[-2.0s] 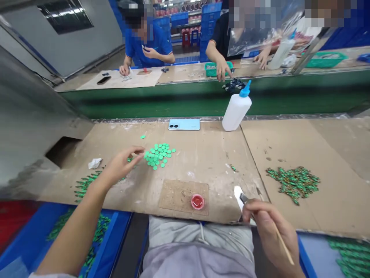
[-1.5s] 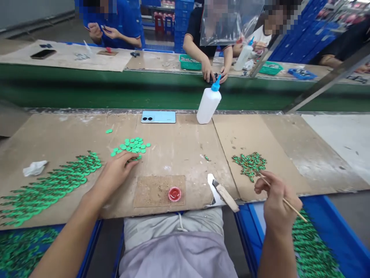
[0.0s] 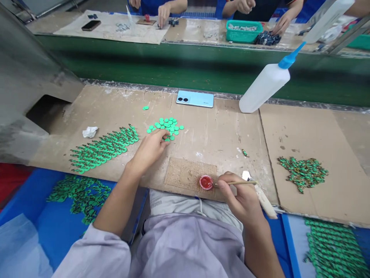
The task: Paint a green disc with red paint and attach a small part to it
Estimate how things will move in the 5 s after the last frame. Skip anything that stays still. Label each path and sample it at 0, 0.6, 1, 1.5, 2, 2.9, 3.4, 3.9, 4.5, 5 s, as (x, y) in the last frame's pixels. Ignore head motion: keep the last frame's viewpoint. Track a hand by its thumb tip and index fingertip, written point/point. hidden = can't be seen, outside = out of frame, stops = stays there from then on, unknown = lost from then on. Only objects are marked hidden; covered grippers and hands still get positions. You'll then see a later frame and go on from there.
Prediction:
wooden paintbrush: (234, 183) (224, 177) (223, 177) (228, 177) (249, 197) (247, 217) (218, 235) (249, 192) (228, 181) (230, 182)
green disc: (167, 140) (168, 140) (170, 152) (175, 175) (190, 189) (199, 199) (201, 205) (191, 186) (193, 189) (192, 190)
left hand: (166, 142)/(171, 137) (167, 143)/(171, 139) (173, 149)/(174, 150) (179, 178)/(179, 171) (198, 196)/(195, 186) (202, 205)/(205, 194) (194, 206)/(207, 198) (196, 191)/(196, 183) (195, 193)/(197, 186) (195, 194)/(197, 188)
right hand: (220, 180)/(216, 188) (213, 175)/(213, 189) (212, 176)/(214, 189) (217, 176)/(215, 186) (238, 195)/(228, 195) (224, 211)/(212, 209) (198, 209)/(204, 223) (224, 187)/(221, 187) (213, 179)/(209, 183) (216, 180)/(212, 183)

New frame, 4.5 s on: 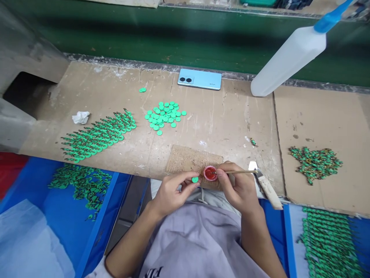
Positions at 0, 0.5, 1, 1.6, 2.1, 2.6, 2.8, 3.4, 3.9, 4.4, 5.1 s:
wooden paintbrush: (235, 172) (237, 173) (248, 210) (242, 206) (231, 205) (277, 212) (273, 211) (269, 208) (314, 170) (308, 156) (329, 175)
green disc: (195, 179) (195, 181) (198, 185) (197, 186) (201, 186) (202, 185) (201, 185) (198, 181) (198, 180) (194, 181) (204, 192)
left hand: (198, 184)/(200, 177) (198, 185)/(199, 178) (202, 190)/(205, 182) (199, 189)/(204, 181) (201, 190)/(208, 183) (209, 191)/(206, 182) (209, 189)/(206, 184) (207, 186)/(205, 178) (204, 185)/(204, 176) (203, 185)/(199, 177) (208, 199)/(209, 188)
right hand: (219, 170)/(214, 175) (221, 171)/(217, 175) (222, 202)/(213, 202) (216, 196)/(209, 198) (208, 198)/(204, 202) (247, 195)/(240, 192) (248, 197)/(240, 191) (254, 201)/(234, 189) (293, 157)/(289, 151) (292, 152)/(289, 148) (296, 160)/(298, 152)

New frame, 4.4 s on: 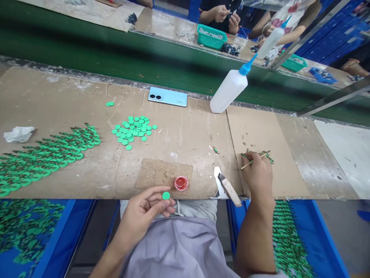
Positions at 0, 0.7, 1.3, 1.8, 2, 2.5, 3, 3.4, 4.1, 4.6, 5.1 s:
wooden paintbrush: (255, 160) (264, 173) (215, 210) (210, 207) (209, 208) (205, 211) (205, 208) stops
green disc: (166, 195) (175, 206) (185, 208) (184, 211) (184, 214) (182, 225) stops
small green and brown part: hidden hidden (193, 208) (189, 207) (188, 210) (183, 220) (183, 216) stops
left hand: (173, 199)/(171, 190) (179, 212)/(179, 200) (192, 217)/(192, 202) (191, 218)/(191, 206) (193, 220)/(191, 212) (192, 230)/(180, 228) (189, 227)/(182, 226) (189, 228)/(173, 231) (188, 228)/(173, 228) (184, 221)/(171, 229) (183, 220)/(171, 230)
right hand: (244, 157)/(243, 154) (244, 164)/(245, 158) (192, 207)/(193, 206) (188, 205)/(191, 208) (188, 207)/(191, 209) (182, 212)/(187, 216) (182, 212)/(186, 214) (180, 211)/(184, 214) (182, 217)/(187, 216) (182, 213)/(187, 212) (182, 215)/(187, 213)

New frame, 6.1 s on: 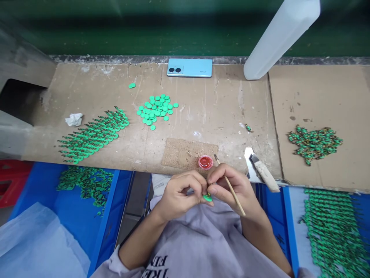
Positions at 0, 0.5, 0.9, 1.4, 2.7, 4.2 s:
left hand: (218, 205)/(199, 202) (215, 200)/(196, 202) (210, 195)/(191, 202) (210, 196)/(188, 203) (217, 203)/(199, 199) (218, 201)/(191, 196)
right hand: (207, 187)/(210, 186) (206, 187)/(211, 186) (207, 186)/(212, 183) (206, 187)/(210, 185) (208, 186)/(211, 185) (214, 182)/(212, 178)

